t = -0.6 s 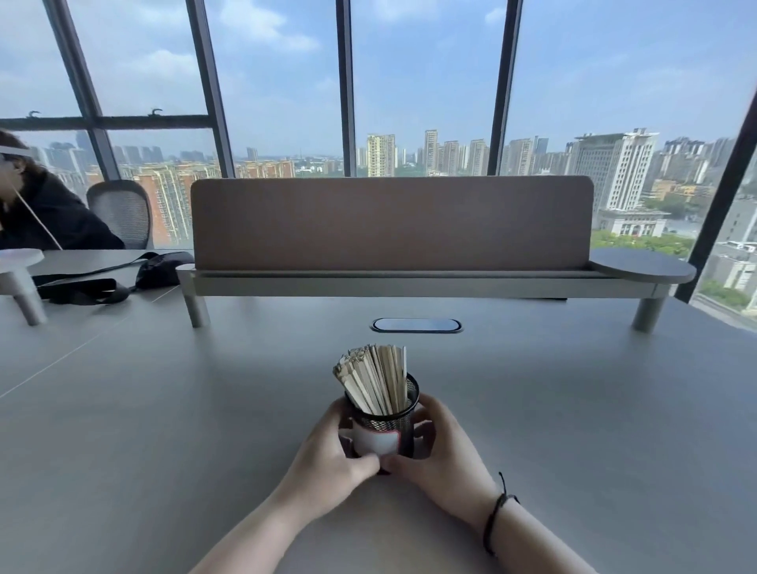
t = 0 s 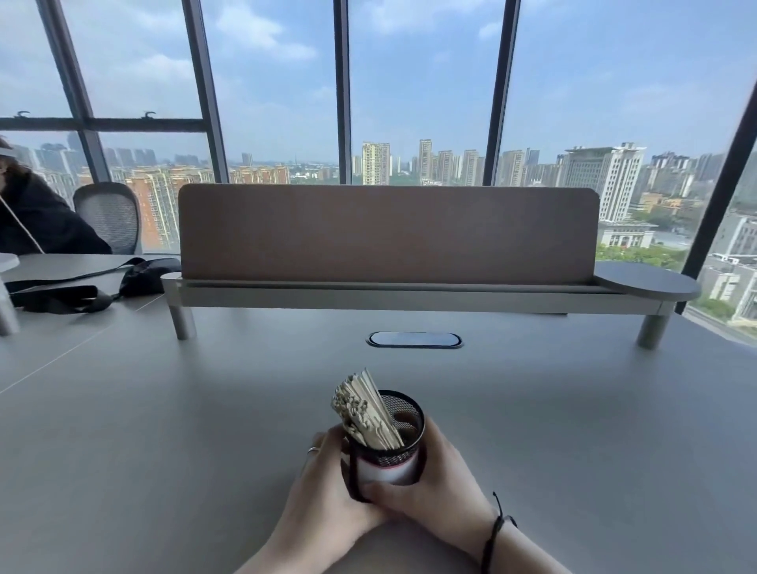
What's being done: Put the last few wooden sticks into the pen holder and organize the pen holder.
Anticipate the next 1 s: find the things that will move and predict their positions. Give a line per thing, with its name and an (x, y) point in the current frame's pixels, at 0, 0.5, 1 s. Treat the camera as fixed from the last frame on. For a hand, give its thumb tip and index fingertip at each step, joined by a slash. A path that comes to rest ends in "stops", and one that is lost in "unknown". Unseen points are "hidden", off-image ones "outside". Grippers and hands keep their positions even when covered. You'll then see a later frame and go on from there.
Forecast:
black mesh pen holder: (387, 452) (369, 414) (347, 365)
bunch of wooden sticks: (368, 413) (373, 370) (351, 331)
left hand: (408, 498)/(377, 426) (383, 450)/(368, 399) (342, 394)/(339, 354)
right hand: (366, 492)/(387, 422) (348, 443)/(370, 399) (327, 387)/(352, 355)

